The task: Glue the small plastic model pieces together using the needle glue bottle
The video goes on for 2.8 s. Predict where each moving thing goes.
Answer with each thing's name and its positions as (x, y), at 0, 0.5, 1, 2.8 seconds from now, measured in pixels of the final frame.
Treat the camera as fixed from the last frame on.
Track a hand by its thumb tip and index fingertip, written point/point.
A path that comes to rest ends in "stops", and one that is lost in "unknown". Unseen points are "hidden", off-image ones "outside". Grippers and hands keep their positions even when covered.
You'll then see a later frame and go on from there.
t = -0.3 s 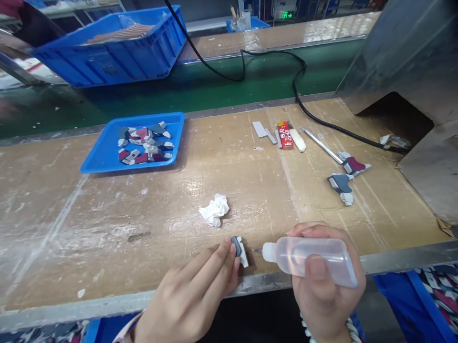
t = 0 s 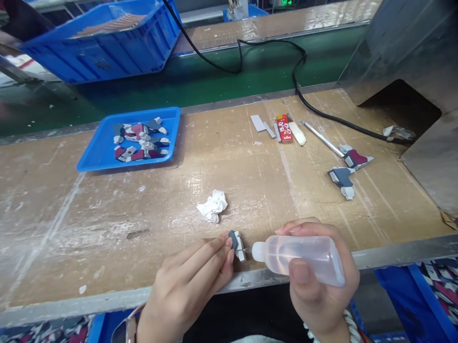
translucent needle glue bottle: (298, 257) (290, 256) (293, 256) (291, 233)
right hand: (280, 265)/(293, 240) (271, 258)/(283, 239) (268, 257)/(283, 238) outside/(255, 332)

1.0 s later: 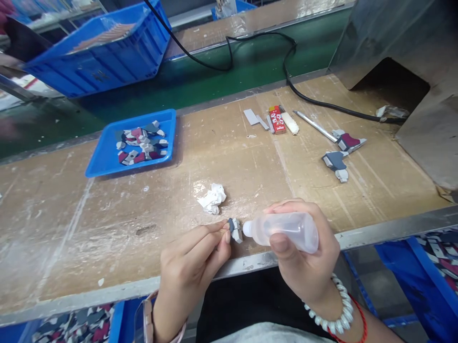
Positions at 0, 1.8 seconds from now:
translucent needle glue bottle: (281, 231) (278, 210)
left hand: (227, 238)/(231, 245) outside
right hand: (260, 235)/(274, 217) outside/(258, 308)

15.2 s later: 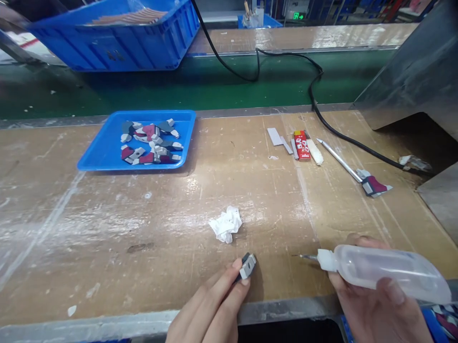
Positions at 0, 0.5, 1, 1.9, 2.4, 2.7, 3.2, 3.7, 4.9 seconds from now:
translucent needle glue bottle: (383, 271) (346, 326) (327, 324) (360, 334) (369, 339) (369, 342) (348, 337) (341, 327) (353, 259)
slate-blue and white model piece: (247, 266) (249, 267) (249, 268) (251, 280) (261, 291) (260, 283) (258, 281) (257, 279) (256, 323)
left hand: (229, 299)/(248, 281) (229, 303)/(253, 291) (233, 309)/(253, 290) (238, 309)/(254, 308) (259, 309)/(261, 292) (253, 295)/(255, 291) (249, 287)/(256, 293) (249, 286)/(256, 295) (233, 309)/(252, 308)
right hand: (385, 264)/(357, 245) (324, 330)/(323, 299) (296, 329)/(311, 296) (346, 337)/(346, 299) (348, 337)/(345, 299) (339, 336)/(341, 301) (309, 334)/(320, 299) outside/(318, 291) (366, 268)/(366, 244)

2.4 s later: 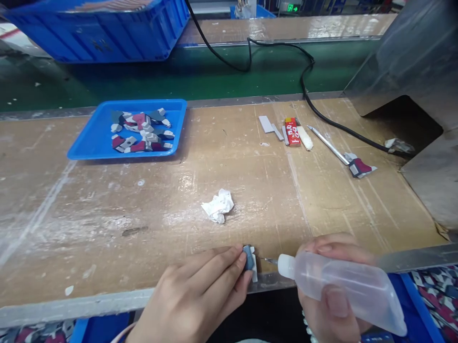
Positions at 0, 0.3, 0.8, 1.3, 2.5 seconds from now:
translucent needle glue bottle: (340, 285) (335, 286) (318, 283) (315, 278) (334, 228)
slate-blue and white model piece: (250, 261) (248, 255) (248, 255) (246, 253) (244, 287)
left hand: (246, 275)/(250, 263) (242, 265)/(244, 263) (239, 260)/(245, 265) (238, 259)/(245, 267) (222, 277)/(240, 275)
right hand: (322, 286)/(323, 258) (313, 284)/(317, 258) (288, 286)/(299, 258) (283, 297)/(299, 254) (345, 235)/(348, 216)

